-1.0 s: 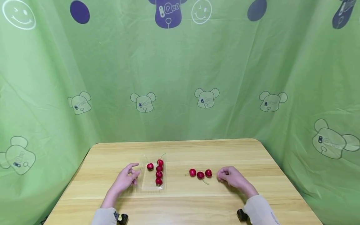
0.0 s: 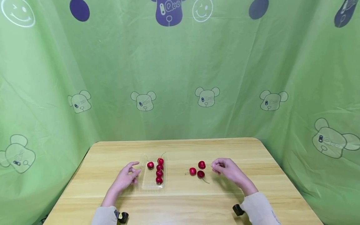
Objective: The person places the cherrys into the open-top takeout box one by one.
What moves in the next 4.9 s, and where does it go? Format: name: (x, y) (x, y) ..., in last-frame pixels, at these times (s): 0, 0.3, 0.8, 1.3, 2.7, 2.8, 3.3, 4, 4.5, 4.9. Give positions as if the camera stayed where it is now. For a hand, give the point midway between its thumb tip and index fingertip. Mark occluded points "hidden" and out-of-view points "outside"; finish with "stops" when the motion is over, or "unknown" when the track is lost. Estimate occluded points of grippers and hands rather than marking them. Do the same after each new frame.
red cherry with stem: (201, 165) (198, 164) (188, 164) (179, 163) (156, 162) (156, 162) (155, 165) (155, 167) (154, 168) (154, 169)
right hand: (220, 165) (216, 164) (207, 163) (197, 162) (174, 161) (173, 161) (171, 163) stops

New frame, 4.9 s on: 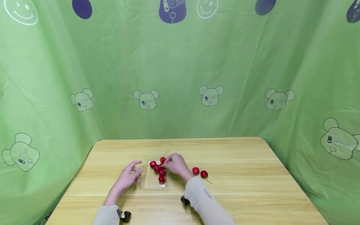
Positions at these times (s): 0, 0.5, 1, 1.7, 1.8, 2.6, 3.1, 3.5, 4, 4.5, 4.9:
right hand: (173, 165) (173, 165) (178, 162) (211, 165) (214, 167) (219, 181) (219, 183) (219, 183) (219, 181) (219, 179) (219, 177)

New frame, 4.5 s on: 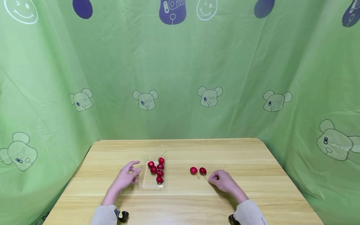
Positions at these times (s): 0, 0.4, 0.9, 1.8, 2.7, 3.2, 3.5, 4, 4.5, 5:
red cherry with stem: (202, 171) (203, 170) (203, 168) (201, 165) (196, 163) (192, 162) (189, 161) (182, 159) (177, 159) (170, 158)
right hand: (217, 179) (217, 177) (218, 175) (216, 173) (212, 170) (208, 169) (204, 168) (199, 166) (193, 165) (186, 164)

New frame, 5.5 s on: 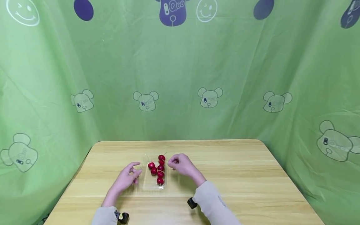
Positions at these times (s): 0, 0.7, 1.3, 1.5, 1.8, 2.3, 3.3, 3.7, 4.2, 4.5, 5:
red cherry with stem: (161, 158) (156, 159) (156, 162) (156, 162) (156, 162) (155, 163) stops
right hand: (177, 164) (171, 163) (171, 164) (170, 164) (170, 164) (170, 164) (169, 164) (170, 164) (176, 163) (186, 164) (209, 168)

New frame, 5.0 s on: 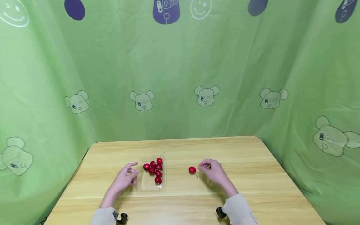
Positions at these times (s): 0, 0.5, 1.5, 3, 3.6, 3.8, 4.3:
red cherry with stem: (192, 170) (192, 170) (192, 171) (190, 165) (187, 164) (185, 163) (179, 162)
right hand: (207, 167) (207, 173) (205, 175) (204, 168) (201, 167) (199, 166) (194, 165)

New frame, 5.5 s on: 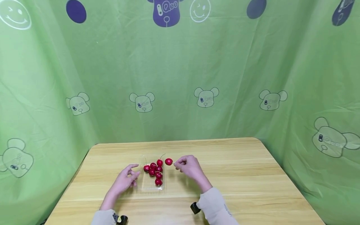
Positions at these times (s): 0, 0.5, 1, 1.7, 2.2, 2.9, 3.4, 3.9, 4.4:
red cherry with stem: (169, 162) (162, 162) (157, 163) (154, 166) (152, 171) (154, 175) (154, 176) stops
right hand: (184, 164) (177, 164) (172, 165) (168, 166) (166, 168) (166, 170) (165, 171) stops

